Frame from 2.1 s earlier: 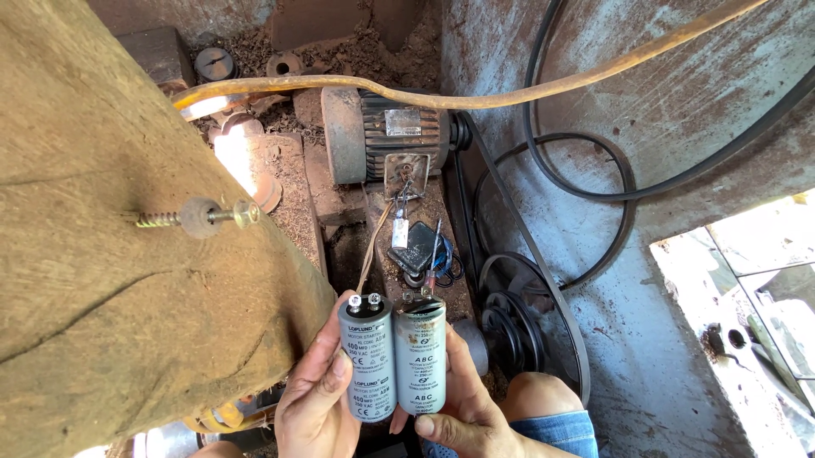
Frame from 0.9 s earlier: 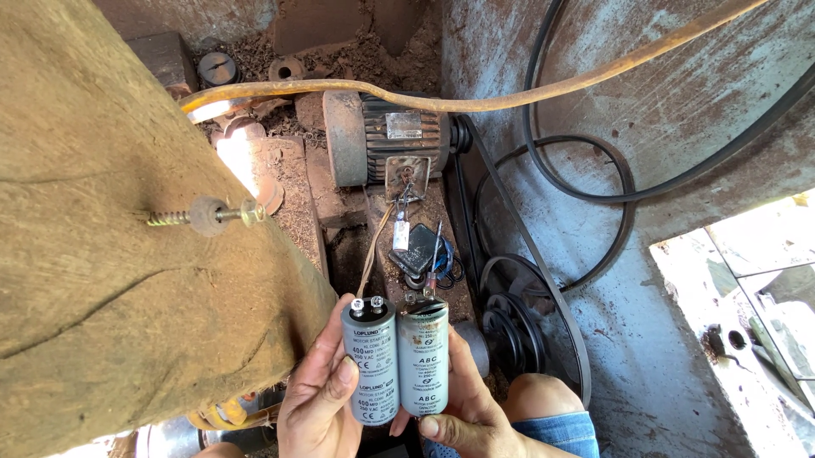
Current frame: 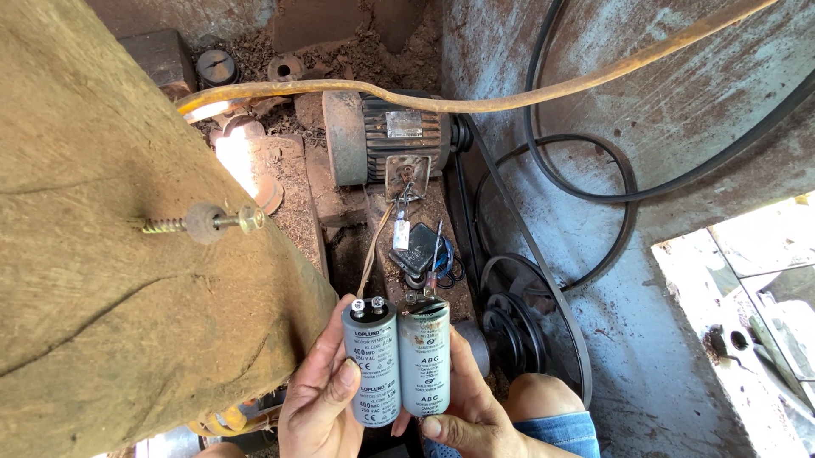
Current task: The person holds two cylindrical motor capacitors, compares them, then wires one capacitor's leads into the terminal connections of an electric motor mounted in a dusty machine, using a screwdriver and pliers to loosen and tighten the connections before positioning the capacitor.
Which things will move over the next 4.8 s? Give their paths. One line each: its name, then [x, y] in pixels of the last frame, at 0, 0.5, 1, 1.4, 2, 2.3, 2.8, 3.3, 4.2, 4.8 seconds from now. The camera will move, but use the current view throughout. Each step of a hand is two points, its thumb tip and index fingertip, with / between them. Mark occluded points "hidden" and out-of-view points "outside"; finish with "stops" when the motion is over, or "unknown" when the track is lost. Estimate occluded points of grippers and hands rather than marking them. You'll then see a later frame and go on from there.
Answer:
left hand: [349, 368]/[350, 307] [353, 371]/[350, 307] [342, 367]/[350, 307] [341, 364]/[353, 306] [339, 359]/[352, 304] [332, 355]/[358, 306] [336, 359]/[361, 306] [337, 363]/[357, 307] [344, 370]/[351, 307] [337, 366]/[344, 306]

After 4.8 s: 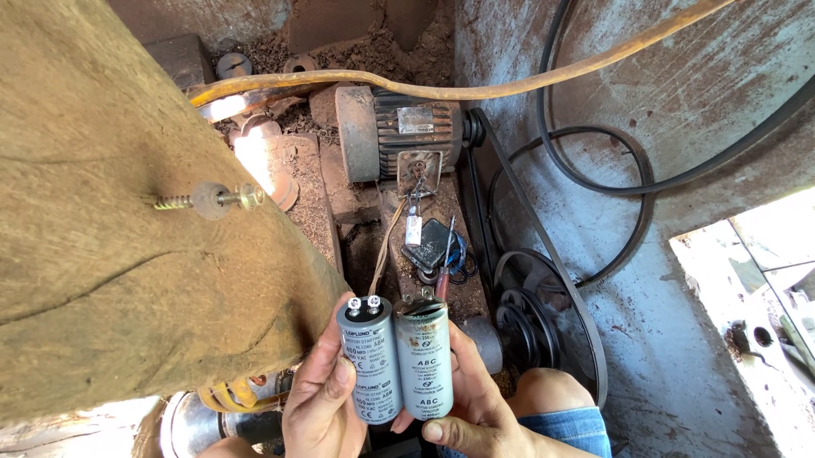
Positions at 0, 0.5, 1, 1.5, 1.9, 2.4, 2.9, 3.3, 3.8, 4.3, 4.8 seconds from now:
clean grey capacitor: [369, 360] [381, 362] [384, 360] [377, 361] [374, 360] [360, 362] [365, 358] [365, 354] [376, 346] [381, 346] [384, 346]
burnt ABC capacitor: [424, 360] [431, 350] [434, 350] [431, 356] [429, 358] [411, 365] [416, 357] [418, 353] [427, 340] [430, 338] [436, 340]
left hand: [342, 366]/[350, 305] [361, 375]/[359, 307] [380, 397]/[361, 306] [370, 393]/[360, 305] [364, 386]/[359, 304] [323, 348]/[352, 299] [319, 341]/[351, 298] [321, 342]/[353, 294] [350, 337]/[358, 291] [363, 342]/[361, 290] [365, 344]/[363, 290]
right hand: [427, 429]/[426, 312] [434, 415]/[432, 311] [434, 411]/[432, 311] [430, 421]/[433, 314] [427, 425]/[428, 313] [411, 428]/[411, 322] [419, 422]/[418, 316] [423, 416]/[421, 310] [431, 400]/[432, 302] stops

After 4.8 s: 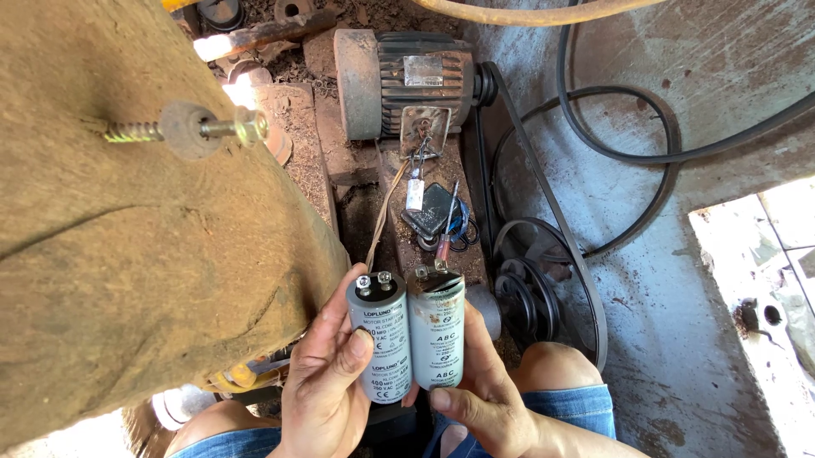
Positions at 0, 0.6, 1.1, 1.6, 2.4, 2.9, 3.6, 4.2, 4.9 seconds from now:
clean grey capacitor: [381, 337] [393, 338] [456, 384] [369, 337] [359, 347] [322, 350] [399, 258] [386, 243] [394, 237]
burnt ABC capacitor: [438, 332] [449, 334] outside outside outside stops
red-handled screwdriver: [448, 229] [448, 229] [448, 229] [448, 229] [448, 229] [448, 229] [448, 229] [448, 229] [422, 224]
left hand: [361, 337]/[359, 274] [358, 331]/[374, 277] [472, 416]/[466, 348] [372, 334]/[382, 330] [353, 344]/[371, 330] [329, 358]/[332, 330] [413, 268]/[402, 244] [394, 253]/[390, 231] [407, 247]/[398, 221]
right hand: [436, 400]/[436, 289] [463, 380]/[444, 295] [795, 362]/outside [797, 443]/outside [726, 457]/outside [493, 252]/[495, 253] [443, 189]/[444, 187] [420, 185]/[417, 175] [416, 233]/[426, 245]

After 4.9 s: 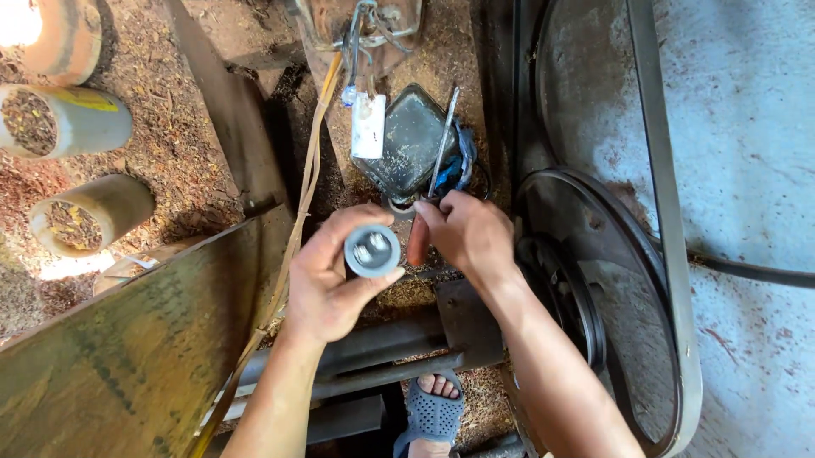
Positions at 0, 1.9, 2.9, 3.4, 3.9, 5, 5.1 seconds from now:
clean grey capacitor: [372, 252] hidden hidden hidden outside outside outside

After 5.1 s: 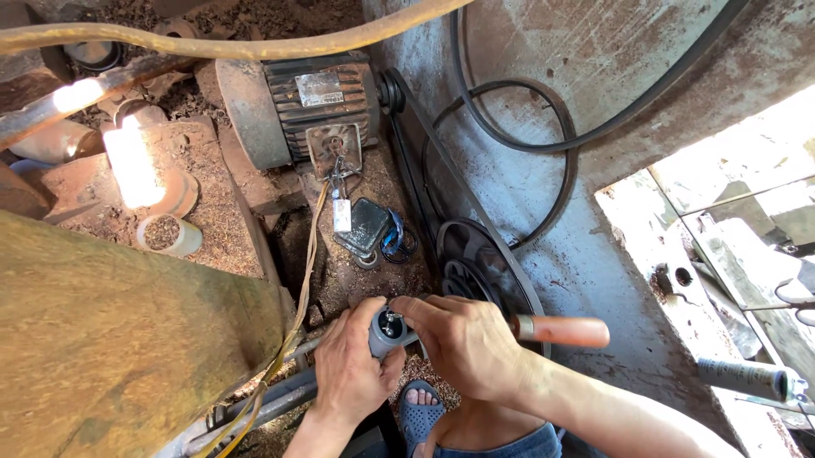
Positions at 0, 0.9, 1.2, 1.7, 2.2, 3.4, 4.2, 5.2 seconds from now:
clean grey capacitor: [387, 331] [382, 327] [393, 328] [391, 330] [382, 323] [323, 330] [335, 231] [333, 202]
red-handled screwdriver: [518, 327] [505, 334] [432, 305] [433, 297] [440, 288] hidden [360, 160] [355, 179]
motor lead wires with white block: [341, 214] [341, 214] [341, 214] [341, 214] [341, 214] [341, 214] [341, 214] [359, 143]
left hand: [395, 344]/[375, 297] [397, 336]/[364, 289] [407, 339]/[377, 293] [405, 343]/[376, 291] [394, 335]/[368, 284] [332, 319]/[324, 294] [333, 223]/[329, 209] [347, 211]/[329, 188]
right hand: [412, 325]/[399, 301] [399, 321]/[391, 302] [400, 315]/[400, 306] [403, 318]/[398, 312] [408, 303]/[406, 302] [382, 233]/[378, 230] [352, 159]/[347, 152] [337, 173]/[331, 176]

